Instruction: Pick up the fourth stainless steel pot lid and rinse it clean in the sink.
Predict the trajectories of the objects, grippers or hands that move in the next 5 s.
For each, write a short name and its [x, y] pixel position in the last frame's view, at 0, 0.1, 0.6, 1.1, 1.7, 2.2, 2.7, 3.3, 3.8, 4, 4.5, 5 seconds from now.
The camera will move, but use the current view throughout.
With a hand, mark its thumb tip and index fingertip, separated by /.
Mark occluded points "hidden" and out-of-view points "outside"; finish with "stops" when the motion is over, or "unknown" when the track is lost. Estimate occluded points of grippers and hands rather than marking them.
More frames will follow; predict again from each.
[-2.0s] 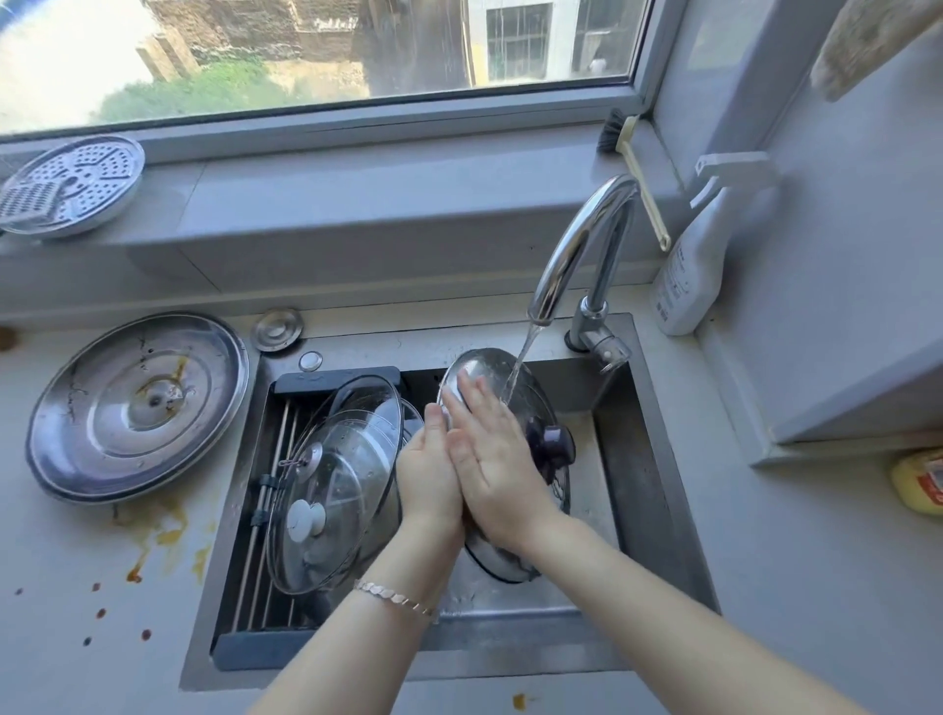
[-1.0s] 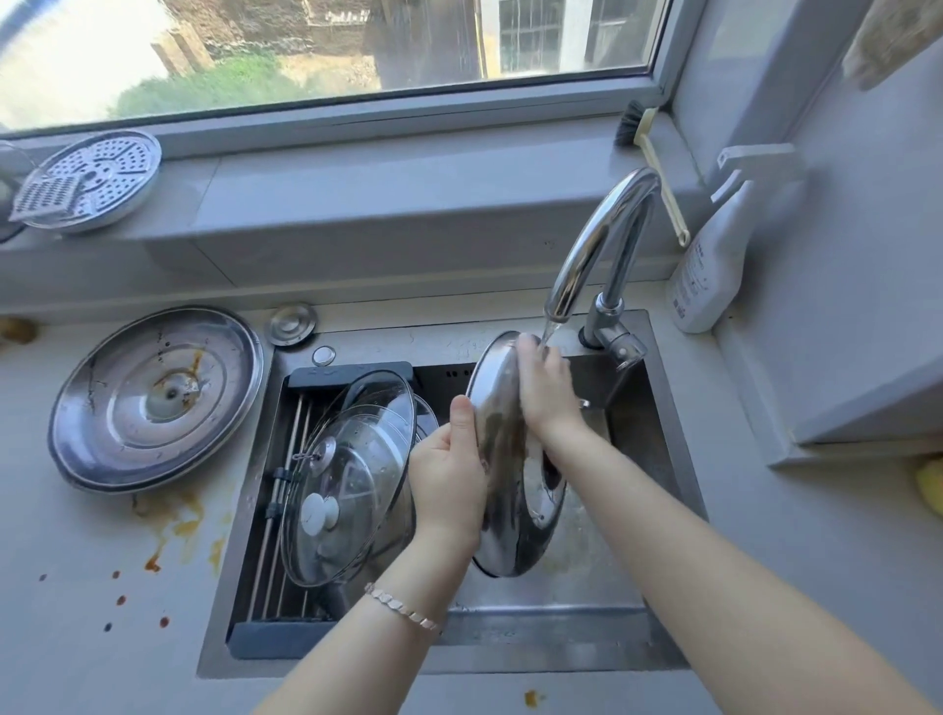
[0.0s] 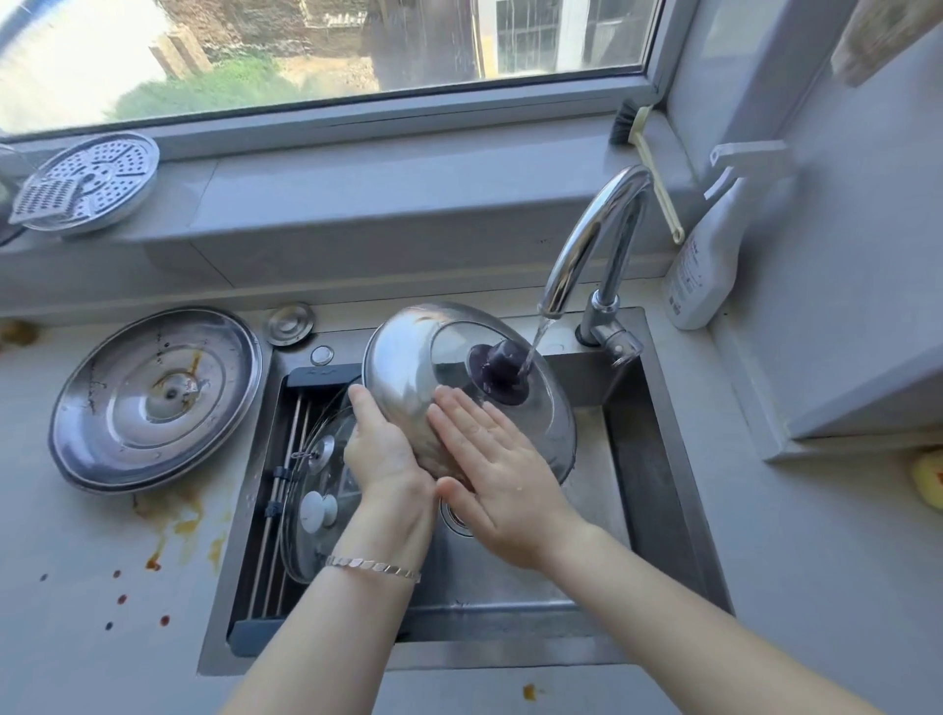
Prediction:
domed steel lid with glass center and purple knob: [469, 404] [448, 406] [444, 405] [438, 408] [470, 429] [517, 495] [513, 473] [466, 431] [465, 426] [480, 446] [552, 449] [543, 445]
left hand: [360, 375]/[401, 389] [343, 375]/[384, 389] [336, 384]/[369, 397] [317, 395]/[362, 406] [354, 386]/[421, 403] [441, 408]/[477, 454] [437, 386]/[470, 437] [362, 365]/[403, 391] [365, 367]/[408, 395] [385, 377]/[417, 425] [452, 462]/[477, 462] [432, 427]/[466, 424]
right hand: [439, 460]/[439, 397] [482, 468]/[485, 398] [482, 435]/[494, 378] [495, 421]/[504, 375] [545, 393]/[551, 355] [471, 365]/[465, 379] [478, 361]/[462, 343] [502, 362]/[506, 390] [525, 349]/[513, 389] [554, 380]/[562, 423] [617, 386]/[619, 398] [660, 409]/[616, 419]

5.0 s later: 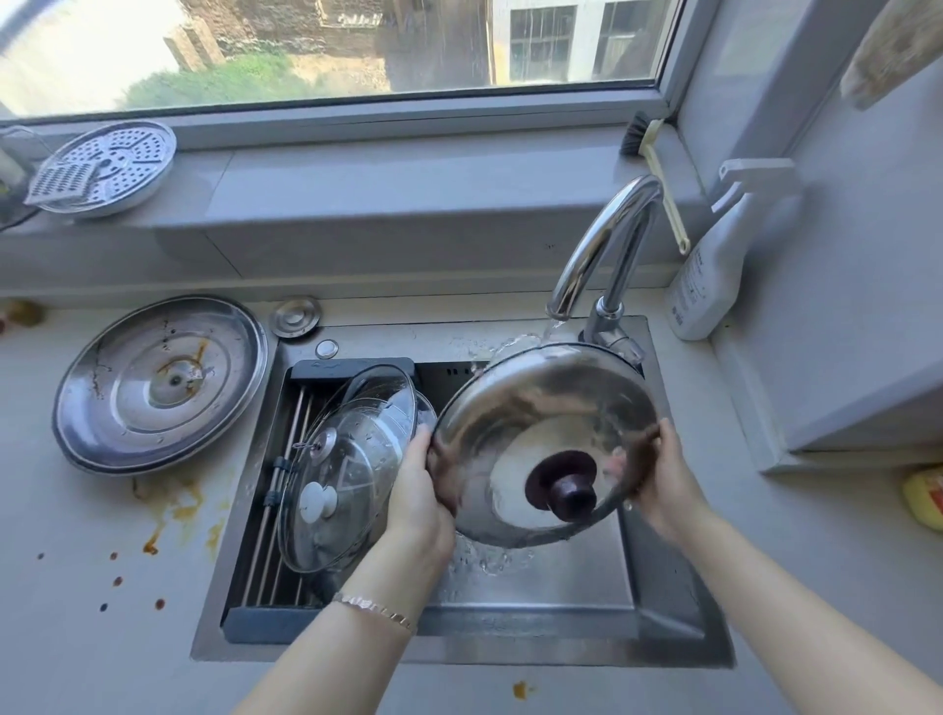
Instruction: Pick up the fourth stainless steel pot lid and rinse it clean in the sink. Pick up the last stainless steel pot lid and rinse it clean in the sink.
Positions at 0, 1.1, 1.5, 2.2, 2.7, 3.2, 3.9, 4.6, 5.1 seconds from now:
domed steel lid with glass center and purple knob: [544, 445] [564, 466] [510, 481] [506, 448] [588, 495] [590, 517] [364, 497] [330, 519] [321, 521]
left hand: [436, 422]/[469, 421] [451, 453]/[470, 460] [464, 454]/[453, 446] [492, 450]/[486, 452] [446, 521]/[456, 523] [426, 548]/[439, 551] [261, 580]/[258, 558] [256, 585]/[257, 557] [166, 463]/[170, 473]
right hand: [660, 416]/[616, 423] [636, 356]/[631, 402] [605, 377]/[598, 372] [486, 507]/[500, 492] [630, 452]/[639, 453] [621, 477]/[635, 485] [393, 458]/[402, 458] [327, 490]/[392, 503] [292, 419]/[330, 432]

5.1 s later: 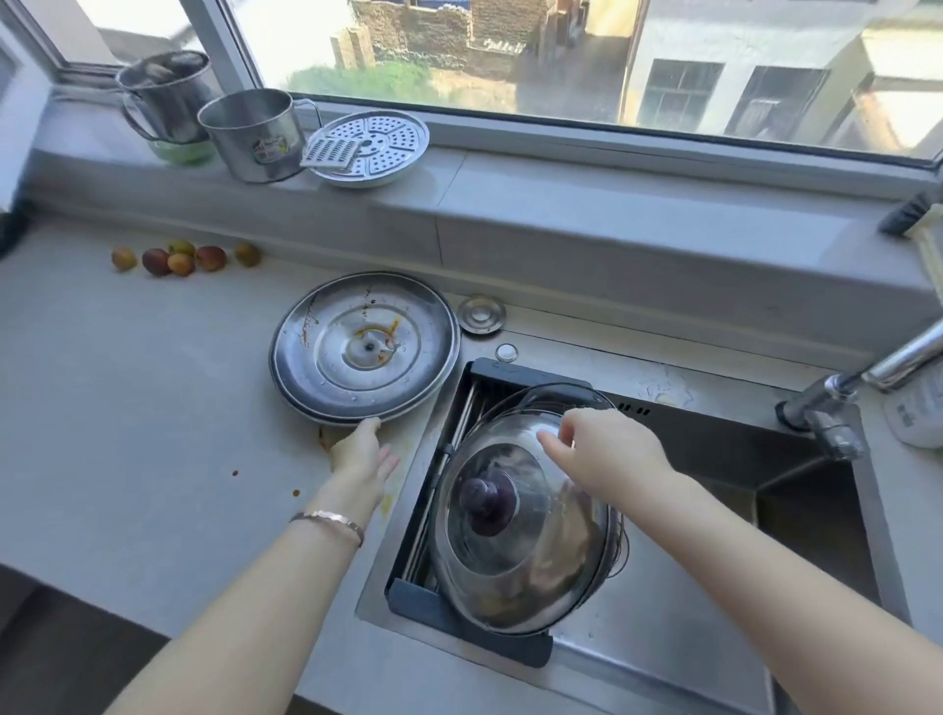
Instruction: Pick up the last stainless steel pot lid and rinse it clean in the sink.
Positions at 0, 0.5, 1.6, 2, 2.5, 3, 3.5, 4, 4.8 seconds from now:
large stainless steel lid with black knob: [364, 346] [362, 354] [707, 487] [716, 483] [714, 478] [717, 479] [736, 487] [752, 485] [796, 544]
chrome faucet handle: [840, 441] [840, 441] [853, 448] [851, 430] [859, 441] [863, 440] [906, 443] stops
left hand: [382, 423]/[370, 431] [380, 401]/[372, 396] [596, 423]/[619, 418] [618, 406]/[642, 407] [615, 405]/[637, 410] [615, 407]/[634, 412] [640, 410]/[651, 424] [645, 412]/[659, 428] [658, 448]/[680, 456]
right hand: [541, 419]/[564, 440] [589, 437]/[604, 464] [857, 462]/[849, 492] [825, 436]/[836, 456] [838, 447]/[834, 458] [834, 452]/[824, 461] [714, 542]/[678, 456] [754, 505]/[747, 423] [704, 472]/[697, 403]

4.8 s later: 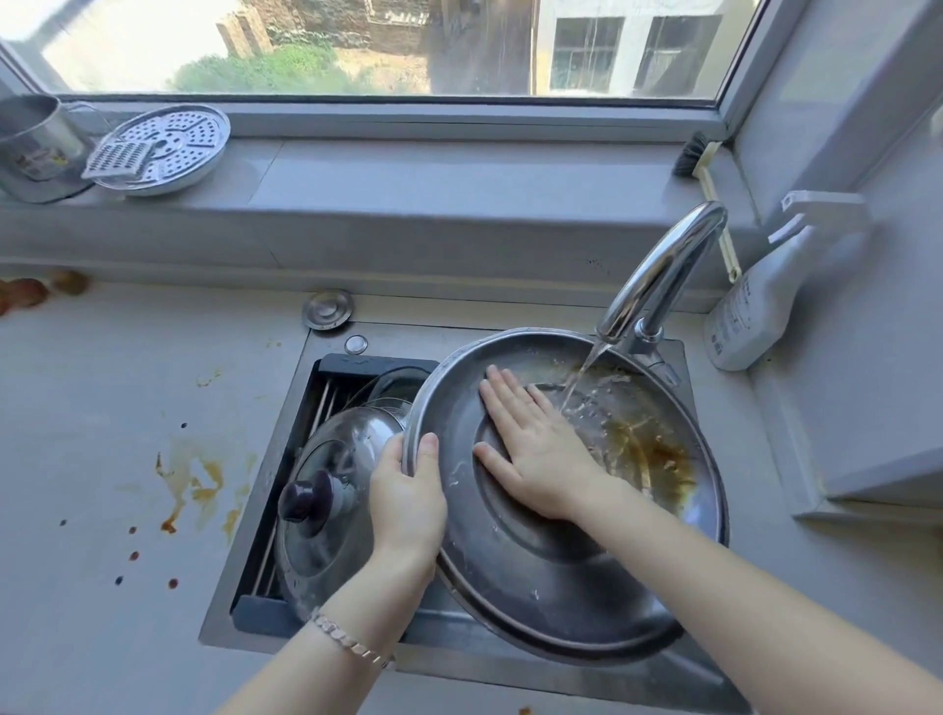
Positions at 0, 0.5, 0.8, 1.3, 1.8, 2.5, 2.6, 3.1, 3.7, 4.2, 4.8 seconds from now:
large stainless steel lid with black knob: [566, 492] [535, 483] [560, 498] [548, 498] [471, 423] [585, 489] [581, 479] [520, 422] [499, 393] [550, 490] [612, 521]
left hand: [426, 426]/[444, 431] [406, 420]/[410, 415] [432, 428]/[447, 431] [411, 421]/[431, 437] [365, 373]/[372, 416] [441, 407]/[460, 444] [442, 406]/[463, 440] [372, 392]/[393, 448] [352, 374]/[368, 435] [478, 436]/[468, 479] [595, 475]/[565, 499]
right hand: [478, 441]/[487, 371] [541, 406]/[578, 351] [490, 394]/[540, 348] [477, 417]/[489, 356] [528, 506]/[557, 449] [526, 369]/[572, 335] [477, 399]/[502, 339] [538, 392]/[570, 337] [477, 559]/[450, 495] [540, 607]/[518, 500] [623, 477]/[575, 477]

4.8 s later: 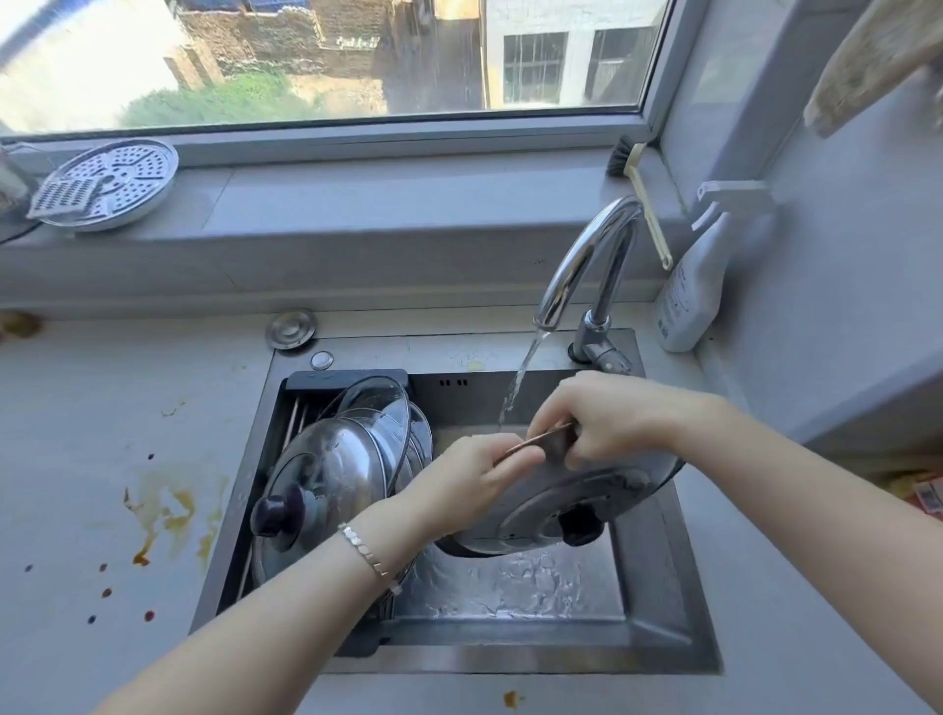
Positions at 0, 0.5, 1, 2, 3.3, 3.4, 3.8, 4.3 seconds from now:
large stainless steel lid with black knob: [563, 494] [501, 487] [497, 471] [477, 433] [426, 389] [433, 395] [441, 399] [438, 400]
left hand: [545, 453]/[521, 480] [423, 388]/[437, 440] [416, 384]/[448, 437] [406, 378]/[396, 444] [293, 361]/[341, 396] [300, 372]/[345, 404] [324, 380]/[367, 430] [314, 396]/[359, 406]
right hand: [569, 452]/[526, 457] [454, 392]/[476, 360] [422, 417]/[426, 364] [505, 332]/[539, 337] [459, 452]/[476, 394] [486, 428]/[514, 380] [453, 413]/[489, 376] [415, 451]/[439, 379]

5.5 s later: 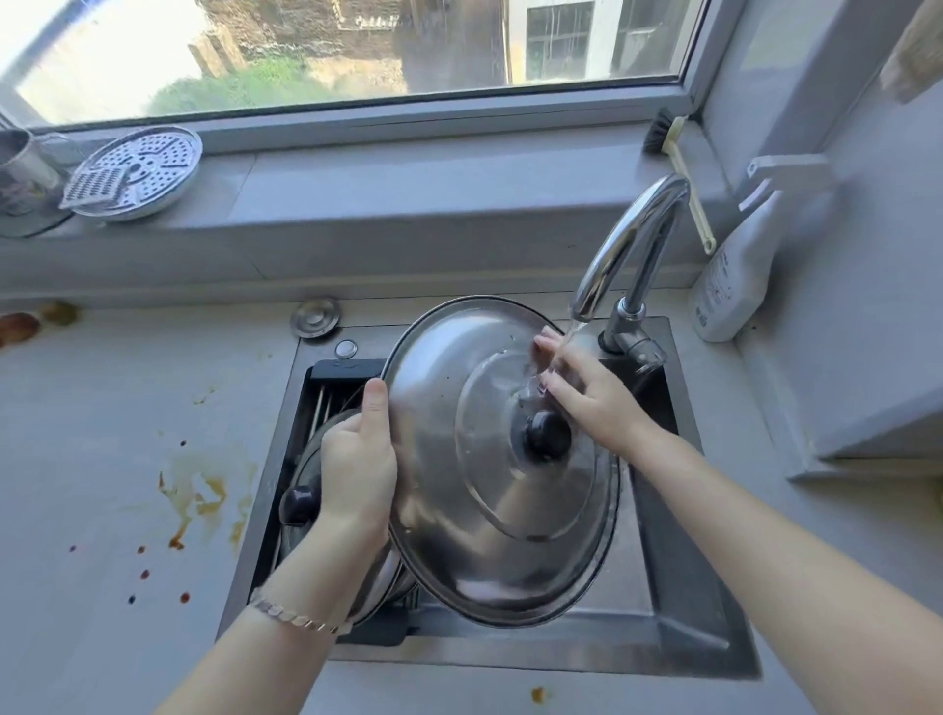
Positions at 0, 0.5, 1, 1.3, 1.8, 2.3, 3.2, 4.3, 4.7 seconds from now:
large stainless steel lid with black knob: [501, 460] [584, 488] [582, 469] [558, 460] [593, 466] [613, 491] [562, 400] [500, 459] [519, 473]
chrome faucet handle: [647, 355] [647, 355] [647, 355] [647, 355] [647, 355] [647, 355] hidden [634, 352] [649, 375]
left hand: [370, 374]/[379, 442] [447, 470]/[474, 470] [447, 471]/[497, 474] [445, 423]/[463, 462] [596, 477]/[584, 489] [499, 475]/[462, 488] [457, 453]/[457, 463] [440, 402]/[433, 410] [469, 410]/[479, 431]
right hand: [545, 375]/[532, 340] [685, 410]/[672, 422] [698, 403]/[687, 400] [664, 460]/[646, 470] [574, 430]/[587, 432] [738, 532]/[742, 516] [692, 418]/[673, 363] [604, 379]/[598, 351] [487, 515]/[491, 476]

